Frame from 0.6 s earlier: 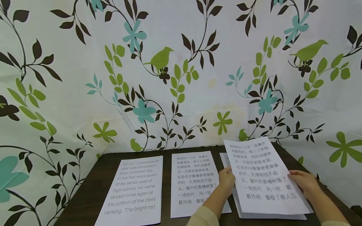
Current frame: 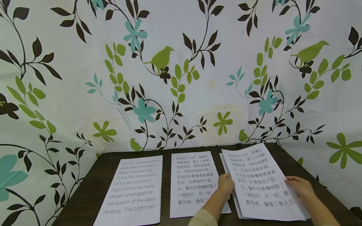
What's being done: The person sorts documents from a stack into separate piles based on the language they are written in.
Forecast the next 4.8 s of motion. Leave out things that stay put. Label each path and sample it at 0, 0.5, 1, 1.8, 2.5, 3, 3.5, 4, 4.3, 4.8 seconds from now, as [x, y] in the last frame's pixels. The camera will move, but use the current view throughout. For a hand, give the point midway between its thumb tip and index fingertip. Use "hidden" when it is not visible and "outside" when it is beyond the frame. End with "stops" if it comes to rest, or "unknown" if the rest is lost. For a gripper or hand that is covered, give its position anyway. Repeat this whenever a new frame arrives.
left hand: [233, 181] [230, 183] [229, 183] [214, 174] [192, 169] [176, 168] [167, 175] stops
right hand: [289, 183] [286, 185] [288, 186] [287, 177] [258, 163] [238, 164] [225, 173] [220, 178] [220, 177] [219, 174]

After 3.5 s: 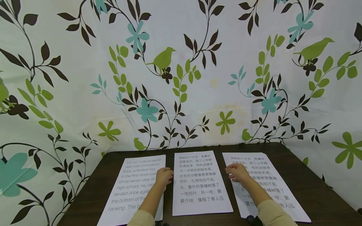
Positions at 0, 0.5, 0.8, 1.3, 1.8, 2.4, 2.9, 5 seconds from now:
white sheet with Chinese text: [199, 180] [199, 180] [199, 180] [198, 179] [199, 180] [200, 176] [207, 169] [260, 170]
left hand: [169, 173] [170, 176] [170, 175] [170, 174] [173, 182] [173, 179] [180, 171] [231, 170]
right hand: [227, 172] [222, 177] [222, 176] [221, 173] [221, 180] [224, 178] [232, 171] [291, 174]

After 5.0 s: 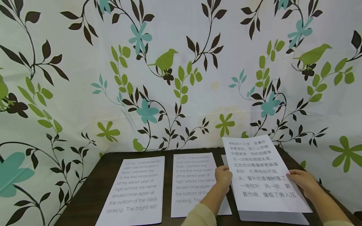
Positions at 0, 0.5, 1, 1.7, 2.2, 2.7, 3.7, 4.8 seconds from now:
white sheet with Chinese text: [260, 172] [263, 177] [263, 181] [260, 183] stops
left hand: [231, 172] [235, 177] [236, 184] [232, 185] [226, 183] [210, 177] [185, 177] [171, 177]

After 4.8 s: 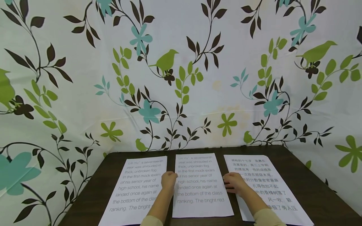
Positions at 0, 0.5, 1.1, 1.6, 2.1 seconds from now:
white sheet with English text: [200, 183] [203, 185] [201, 181] [192, 172] hidden
left hand: [173, 177] [176, 183] [174, 180] [165, 171] unknown
right hand: [224, 181] [223, 185] [223, 181] [213, 173] unknown

